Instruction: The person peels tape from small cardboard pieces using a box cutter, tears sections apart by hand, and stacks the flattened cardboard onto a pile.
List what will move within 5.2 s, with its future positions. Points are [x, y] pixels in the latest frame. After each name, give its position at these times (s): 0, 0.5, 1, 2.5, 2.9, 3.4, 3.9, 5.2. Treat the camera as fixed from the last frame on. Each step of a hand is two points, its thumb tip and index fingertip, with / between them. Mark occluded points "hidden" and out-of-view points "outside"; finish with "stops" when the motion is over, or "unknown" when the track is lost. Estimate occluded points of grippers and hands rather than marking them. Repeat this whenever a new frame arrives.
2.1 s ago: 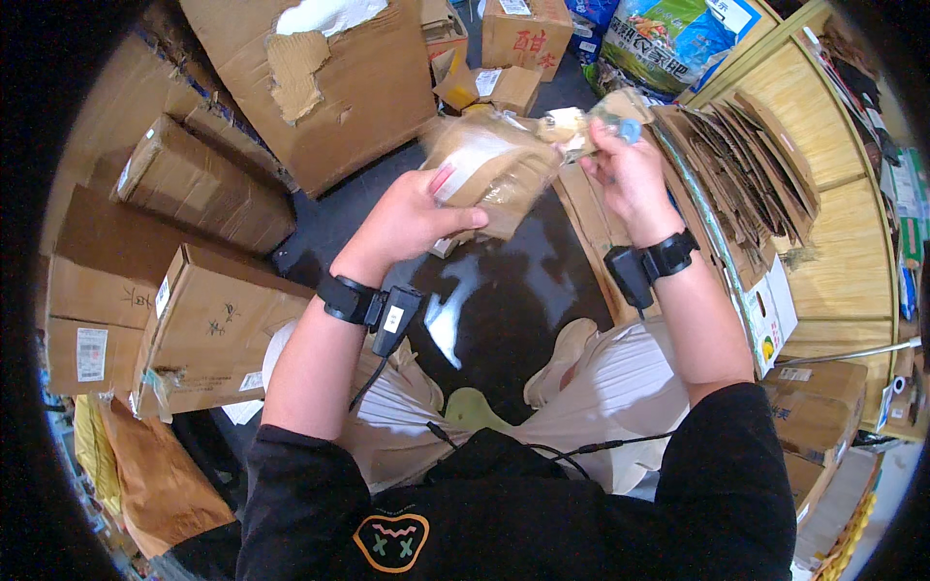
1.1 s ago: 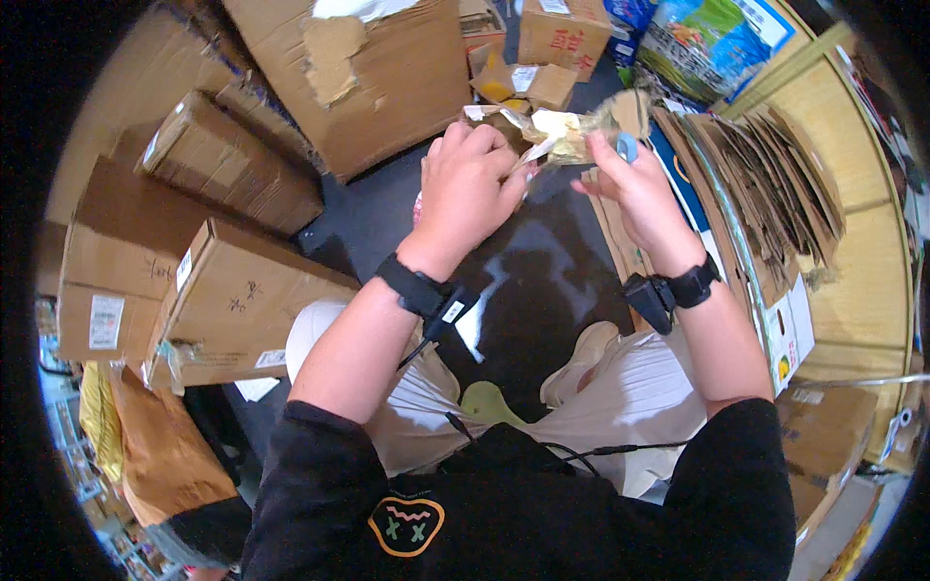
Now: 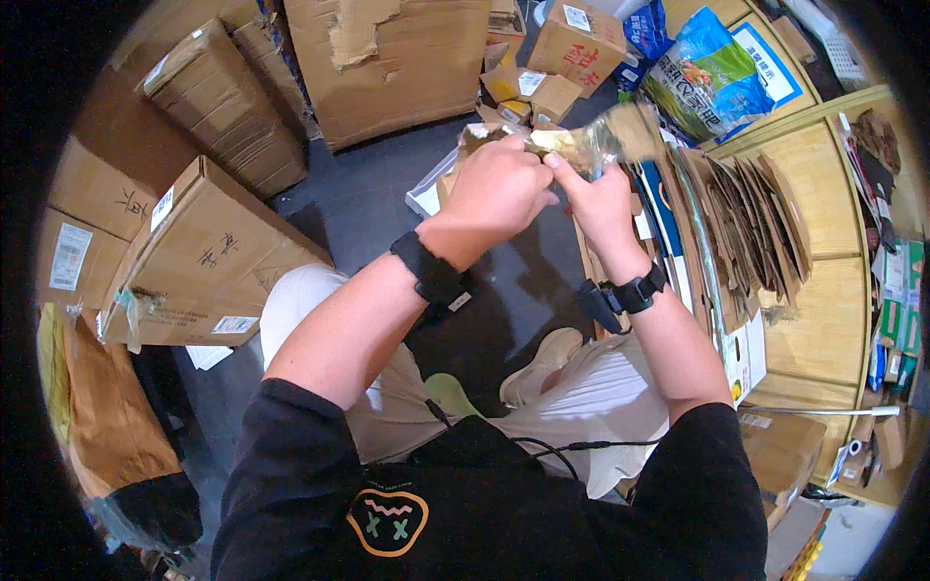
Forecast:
blue box cutter: [599, 157] [612, 171] [600, 173] [661, 176] [624, 185] [613, 174] [609, 179] [632, 201]
taped cardboard piece with white label: [530, 148] [535, 174] [537, 175] [594, 140] [559, 185] [527, 178] [570, 176] [513, 177]
curled torn cardboard strip: hidden hidden hidden [463, 179] [519, 265] stops
left hand: [547, 195]/[535, 185] [536, 167]/[518, 174] [535, 183]/[514, 179] [436, 114]/[436, 129] [538, 168]/[538, 127] [509, 150]/[490, 133] [564, 206]/[555, 159] [477, 121]/[474, 137]
right hand: [551, 161]/[563, 153] [589, 159]/[578, 163] [570, 164]/[564, 159] [636, 164]/[629, 167] [596, 188]/[590, 195] [601, 158]/[579, 182] [588, 177]/[590, 192] [592, 197]/[600, 189]

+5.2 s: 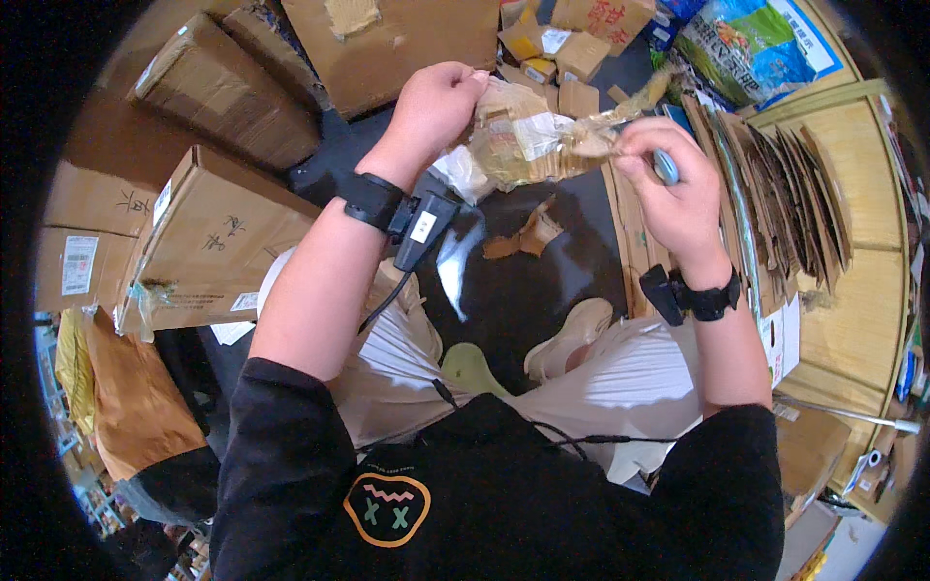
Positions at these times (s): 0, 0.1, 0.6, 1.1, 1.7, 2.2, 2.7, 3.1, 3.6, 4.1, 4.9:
blue box cutter: [664, 166] [683, 163] [729, 142] [643, 135] [638, 131] [642, 133] [592, 140] [620, 137] [698, 138] [669, 151] [618, 176]
taped cardboard piece with white label: [526, 138] [530, 131] [504, 43] [577, 92] [565, 129] [526, 110] [543, 99] [527, 132] [633, 118] [639, 129] [610, 95]
flat torn cardboard flap: hidden hidden hidden hidden hidden hidden hidden hidden [495, 139] [571, 180] [562, 153]
left hand: [485, 78]/[484, 96] [479, 68]/[486, 91] [463, 49]/[459, 50] [541, 124]/[537, 109] [532, 123]/[517, 129] [518, 97]/[522, 111] [561, 153]/[538, 147] [516, 117]/[523, 110] [469, 79]/[485, 87] [574, 160]/[573, 161] [538, 126]/[536, 125]
right hand: [617, 160]/[627, 150] [635, 156]/[644, 146] [704, 111]/[704, 100] [604, 118]/[597, 128] [611, 144]/[613, 140] [610, 121]/[614, 147] [570, 131]/[573, 153] [598, 137]/[604, 153] [680, 137]/[676, 147] [668, 156]/[661, 169] [620, 133]/[609, 149]

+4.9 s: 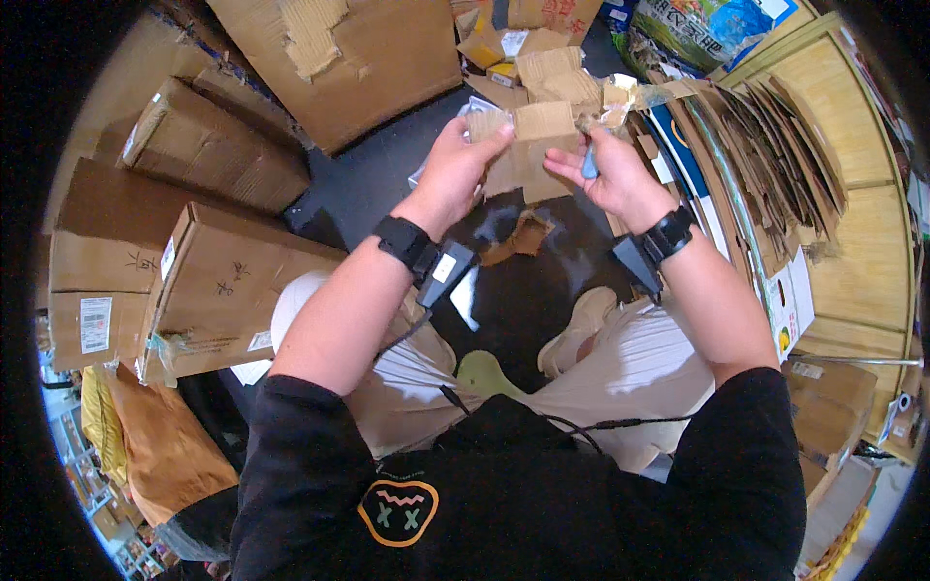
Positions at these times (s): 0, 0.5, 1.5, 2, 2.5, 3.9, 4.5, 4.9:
blue box cutter: [590, 161] [640, 143] [572, 167] [598, 132] [606, 126] [612, 123] [592, 127] [599, 124]
taped cardboard piece with white label: [567, 84] [579, 117] [528, 162] [537, 159] [527, 136] [503, 104] [551, 122] [543, 156]
flat torn cardboard flap: [527, 150] [484, 295] stops
left hand: [499, 128]/[499, 128] [528, 143]/[502, 123] [535, 176]/[522, 183] [516, 133]/[526, 141] [502, 121]/[524, 129] [489, 111]/[497, 105] [574, 186]/[538, 131] [534, 138]/[527, 140]
right hand: [584, 119]/[577, 137] [619, 141]/[622, 159] [542, 184]/[554, 202] [577, 149]/[569, 161] [552, 132]/[559, 127] [575, 113]/[576, 111] [553, 126]/[549, 132] [567, 118]/[563, 128]

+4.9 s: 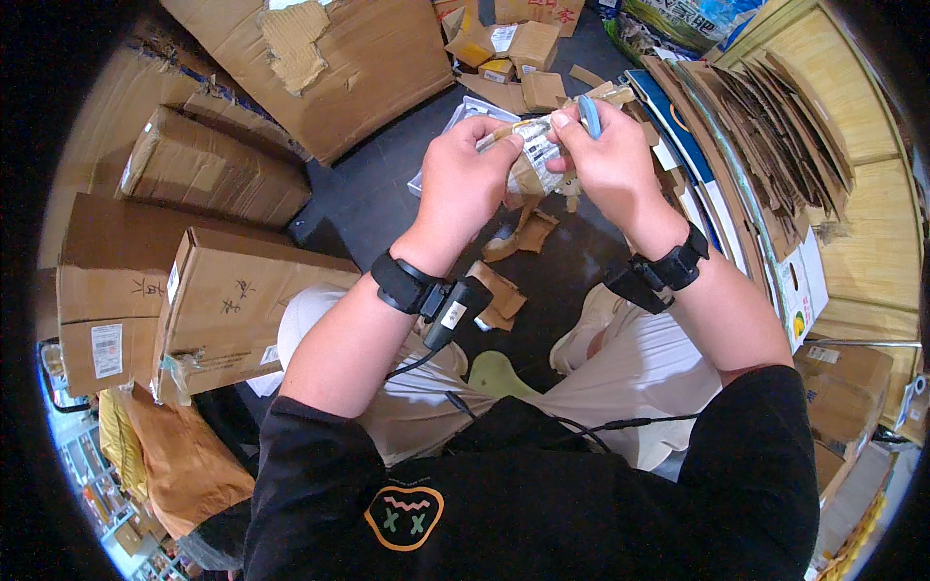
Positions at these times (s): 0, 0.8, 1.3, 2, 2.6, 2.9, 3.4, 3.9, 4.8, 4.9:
blue box cutter: [589, 116] [586, 123] [657, 98] [610, 111] [671, 93] [661, 93] [622, 104] [563, 151] [581, 129] [583, 125]
taped cardboard piece with white label: [533, 154] [514, 123] [463, 105] [491, 122] [490, 96] [485, 96] [475, 73] [505, 93] [532, 146] [535, 150]
left hand: [522, 136]/[516, 139] [479, 118]/[490, 131] [415, 107]/[436, 106] [447, 108]/[460, 113] [433, 98]/[458, 99] [432, 100]/[458, 99] [414, 94]/[449, 84] [467, 105]/[508, 105] [532, 155]/[531, 130] [541, 167]/[538, 134]
right hand: [554, 113]/[552, 124] [551, 117]/[549, 125] [601, 90]/[616, 68] [581, 102]/[589, 96] [654, 68]/[638, 67] [668, 53]/[624, 53] [581, 98]/[581, 95] [535, 155]/[535, 110] [542, 142]/[548, 145] [544, 136]/[546, 142]

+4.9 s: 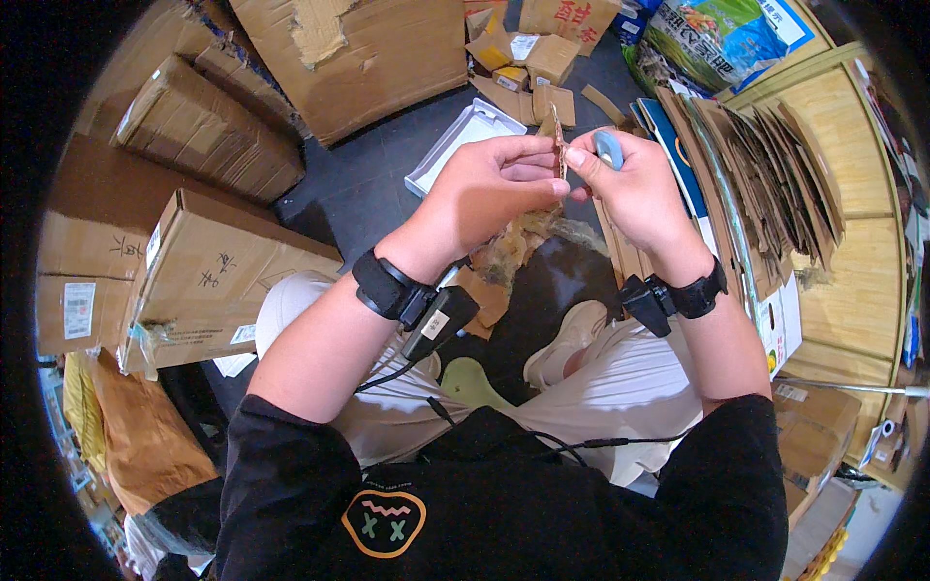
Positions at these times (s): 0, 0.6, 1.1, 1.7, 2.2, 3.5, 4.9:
blue box cutter: [607, 150] [647, 133] [603, 179] [596, 176] [599, 170] [690, 123] [601, 145]
taped cardboard piece with white label: [557, 166] [563, 169] [544, 177] [555, 191] [550, 200] [539, 172] [493, 109]
left hand: [563, 184]/[560, 150] [554, 171]/[546, 170] [540, 159]/[537, 151] [550, 181]/[556, 159] [557, 188]/[548, 187] [524, 161]/[509, 169] [492, 113]/[503, 99]
right hand: [568, 153]/[567, 160] [607, 115]/[600, 126] [553, 175]/[569, 138] [567, 169]/[574, 151] [561, 171]/[564, 163] [662, 111]/[662, 120] [556, 154]/[555, 119]

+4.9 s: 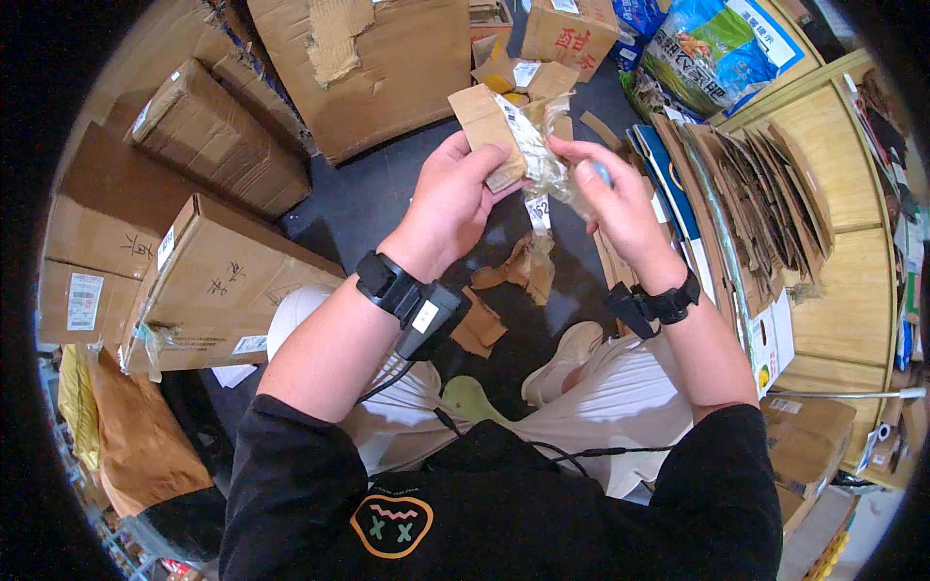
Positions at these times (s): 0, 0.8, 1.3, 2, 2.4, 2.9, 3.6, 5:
blue box cutter: [600, 173] [578, 188] [618, 194] [609, 176] [550, 190] [598, 185] [656, 165] [621, 161]
taped cardboard piece with white label: [503, 138] [532, 147] [481, 122] [476, 125] [500, 139] [510, 141] [456, 112] [514, 157]
left hand: [503, 142]/[511, 128] [547, 178]/[541, 162] [464, 127]/[467, 128] [453, 127]/[464, 130] [509, 153]/[503, 140] [503, 163]/[498, 153] [430, 121]/[432, 121] [525, 155]/[523, 189]
right hand: [560, 181]/[559, 148] [556, 184]/[570, 187] [592, 194]/[598, 186] [559, 195]/[596, 144] [562, 189]/[564, 184] [575, 187]/[586, 180] [629, 154]/[631, 140] [577, 161]/[574, 153]

